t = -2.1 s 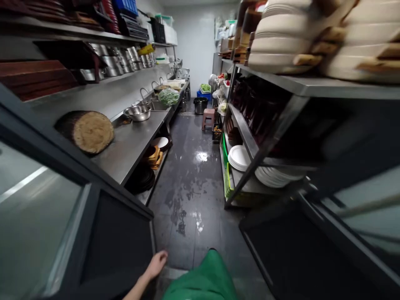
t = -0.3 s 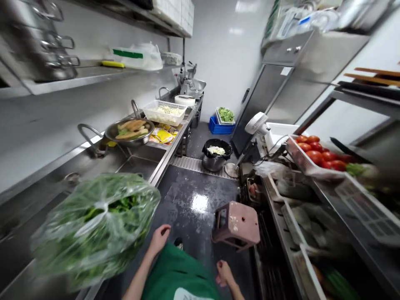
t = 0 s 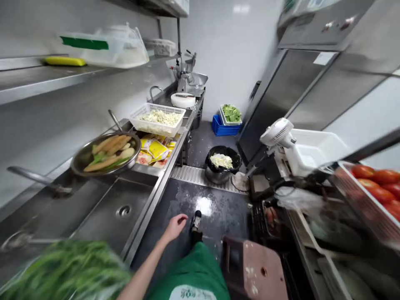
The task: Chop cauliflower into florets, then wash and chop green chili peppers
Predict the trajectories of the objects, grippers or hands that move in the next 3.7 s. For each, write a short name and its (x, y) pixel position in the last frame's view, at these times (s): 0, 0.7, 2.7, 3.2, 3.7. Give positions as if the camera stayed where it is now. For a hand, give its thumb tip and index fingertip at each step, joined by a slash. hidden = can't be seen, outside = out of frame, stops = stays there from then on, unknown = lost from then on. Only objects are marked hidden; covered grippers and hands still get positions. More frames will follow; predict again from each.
white plastic basket of cauliflower florets: (157, 120) (157, 120) hidden (168, 134) (170, 132)
left hand: (186, 219)/(188, 218) (171, 115)/(170, 115) unknown

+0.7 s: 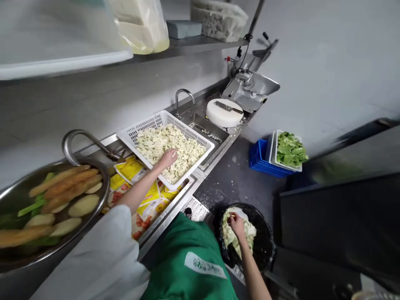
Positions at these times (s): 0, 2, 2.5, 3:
white plastic basket of cauliflower florets: (166, 147) hidden (174, 166) (176, 165)

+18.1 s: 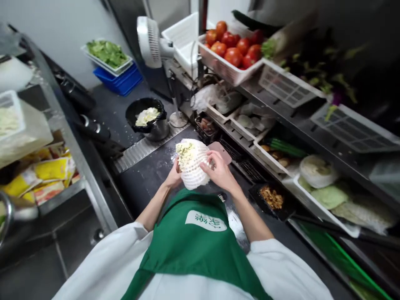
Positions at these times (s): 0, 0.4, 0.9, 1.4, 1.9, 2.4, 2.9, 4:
cauliflower head in white foam net: (193, 163) (141, 149) (115, 128) (85, 112) (72, 99) (57, 90) hidden hidden
left hand: (185, 172)/(178, 153) (140, 155)/(144, 150) (112, 131)/(110, 129) (85, 117)/(81, 113) (69, 106)/(67, 102) unknown
right hand: (201, 166)/(208, 166) (150, 139)/(157, 142) (117, 110)/(120, 109) (76, 92)/(87, 98) (63, 78)/(79, 85) (62, 73)/(75, 77) (112, 86)/(116, 90) (205, 190)/(205, 194)

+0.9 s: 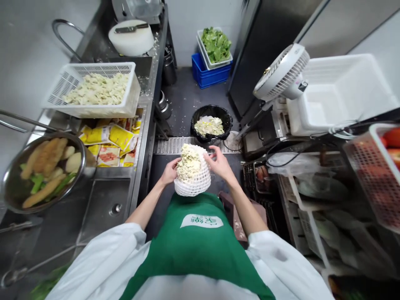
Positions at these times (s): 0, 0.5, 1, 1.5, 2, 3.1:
cauliflower head in white foam net: (192, 170) (175, 122) (172, 100) (166, 85) hidden hidden
left hand: (187, 171)/(185, 160) (171, 125)/(170, 116) (166, 104)/(166, 97) unknown
right hand: (207, 157)/(209, 152) (181, 103)/(184, 109) (179, 78)/(185, 88) (182, 75)/(187, 78) (214, 109)/(213, 111) outside

